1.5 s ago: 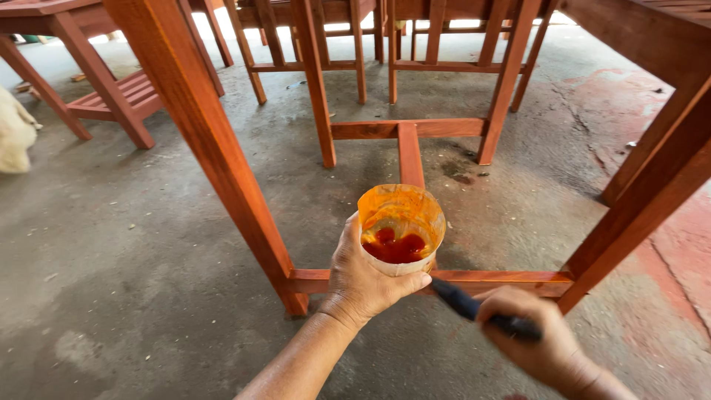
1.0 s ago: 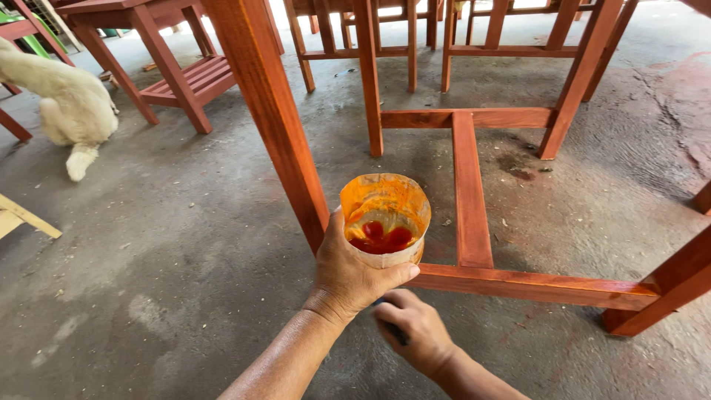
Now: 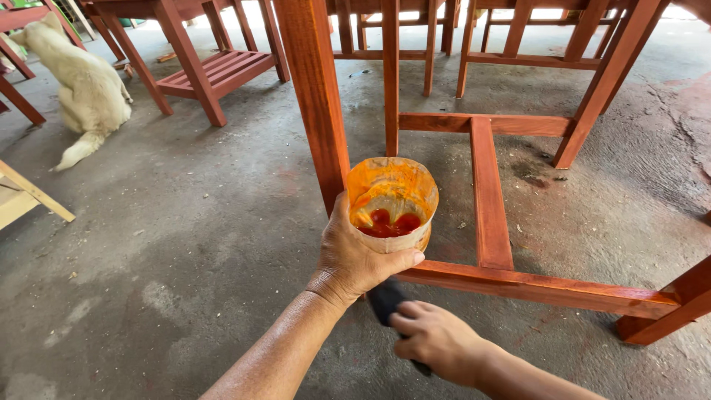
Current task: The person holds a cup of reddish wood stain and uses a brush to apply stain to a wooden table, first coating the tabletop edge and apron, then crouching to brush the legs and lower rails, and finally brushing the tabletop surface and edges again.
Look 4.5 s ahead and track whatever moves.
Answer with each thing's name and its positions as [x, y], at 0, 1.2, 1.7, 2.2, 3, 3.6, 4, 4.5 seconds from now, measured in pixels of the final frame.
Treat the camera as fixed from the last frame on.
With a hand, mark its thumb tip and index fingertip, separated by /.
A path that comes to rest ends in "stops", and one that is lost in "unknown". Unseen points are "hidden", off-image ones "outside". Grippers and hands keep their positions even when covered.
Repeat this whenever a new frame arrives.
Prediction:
plastic cup of wood stain: [390, 206] [476, 210] [430, 211] [391, 217] [409, 225] [490, 215] [486, 218] [508, 215]
black paintbrush: [397, 318] [659, 343] [499, 310] [361, 333] [407, 339] [659, 338] [575, 325] [618, 324]
left hand: [421, 255]/[369, 188] [510, 260]/[451, 190] [462, 264]/[409, 194] [423, 273]/[370, 201] [443, 274]/[389, 208] [528, 274]/[469, 197] [526, 277]/[467, 202] [547, 275]/[487, 195]
right hand: [410, 358]/[411, 353] [679, 385]/[678, 385] [497, 337]/[496, 341] [350, 313]/[328, 302] [405, 335]/[402, 328] [668, 378]/[671, 376] [573, 358]/[575, 355] [620, 350]/[617, 348]

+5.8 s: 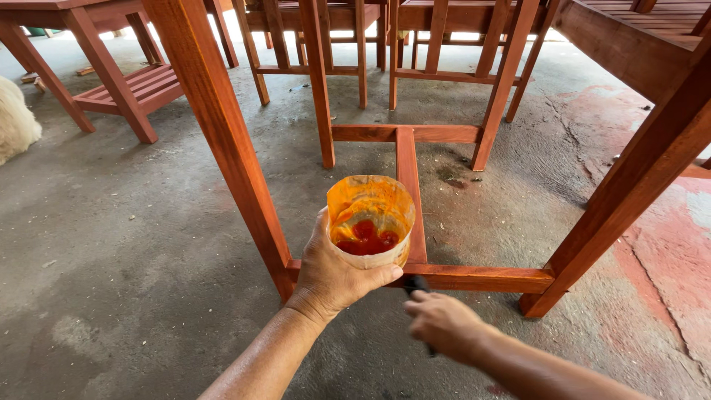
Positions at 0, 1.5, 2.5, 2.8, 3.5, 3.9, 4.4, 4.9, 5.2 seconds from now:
plastic cup of wood stain: [371, 221] [373, 210] [293, 210] [285, 213] [297, 210] [306, 211] [378, 207] [396, 203] [412, 211]
black paintbrush: [421, 307] [495, 311] [287, 336] [320, 330] [332, 296] [325, 290] [447, 290] [527, 261] [518, 241]
left hand: [402, 269]/[354, 206] [405, 260]/[354, 192] [324, 265]/[271, 188] [314, 266]/[264, 191] [326, 263]/[276, 190] [336, 262]/[287, 190] [406, 259]/[362, 190] [425, 259]/[379, 186] [441, 264]/[394, 192]
right hand: [425, 345]/[427, 341] [500, 343]/[508, 344] [270, 319]/[253, 314] [303, 335]/[308, 336] [329, 312]/[329, 314] [308, 281]/[287, 251] [453, 321]/[440, 302] [532, 274]/[521, 272] [507, 240]/[508, 237]

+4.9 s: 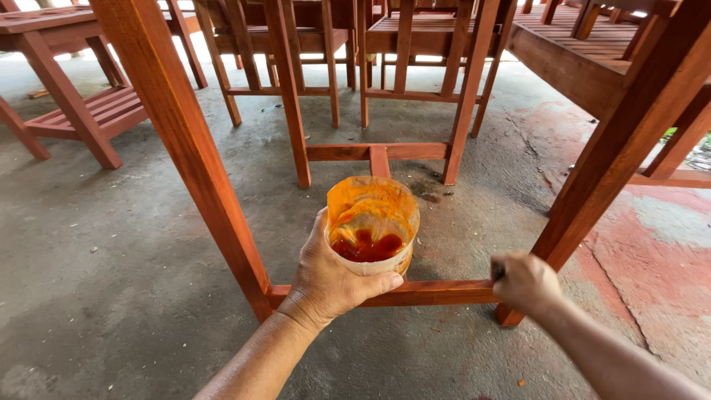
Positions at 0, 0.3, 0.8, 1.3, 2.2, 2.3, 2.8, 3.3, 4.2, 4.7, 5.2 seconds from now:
plastic cup of wood stain: [372, 226] [388, 232] [376, 250] [377, 244] [355, 226] [349, 223] [308, 213] [311, 224] [412, 221] [422, 222] [449, 188]
black paintbrush: [499, 272] [489, 254] [477, 263] [475, 243] [489, 255] [469, 262] [320, 295] [399, 303] [539, 317] [527, 324] [622, 236]
left hand: [403, 279]/[355, 209] [418, 283]/[369, 214] [405, 297]/[360, 231] [402, 292]/[355, 227] [383, 273]/[335, 211] [379, 270]/[331, 208] [337, 263]/[285, 199] [338, 268]/[291, 204] [438, 273]/[394, 196] [448, 274]/[404, 198] [478, 238]/[433, 163]
right hand: [504, 284]/[494, 283] [479, 253]/[479, 249] [461, 272]/[463, 259] [457, 247]/[453, 240] [482, 257]/[485, 260] [463, 263]/[466, 266] [302, 287]/[309, 268] [305, 269]/[304, 245] [527, 317]/[538, 319] [519, 334]/[513, 338] [629, 255]/[607, 242]

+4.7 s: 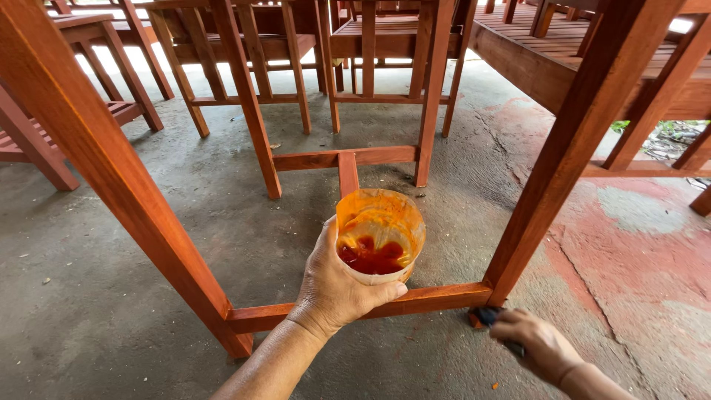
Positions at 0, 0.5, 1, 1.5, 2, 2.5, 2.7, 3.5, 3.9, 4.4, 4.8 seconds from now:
plastic cup of wood stain: [379, 236] [401, 200] [400, 192] [442, 197] [483, 191] [426, 191] [376, 222] outside outside outside outside
black paintbrush: [498, 327] [577, 236] [688, 130] [545, 286] [676, 153] outside [669, 63] [147, 85] outside outside outside
left hand: [407, 288]/[360, 212] [431, 251]/[384, 175] [433, 248]/[390, 168] [467, 249]/[426, 167] [529, 215]/[450, 134] [413, 202]/[378, 157] [329, 170]/[352, 180] outside outside outside outside
right hand: [491, 338]/[485, 342] [585, 254]/[563, 242] [680, 174]/[657, 161] [552, 312]/[530, 302] [696, 179]/[650, 173] outside [627, 82]/[644, 70] [92, 110]/[108, 89] outside outside outside

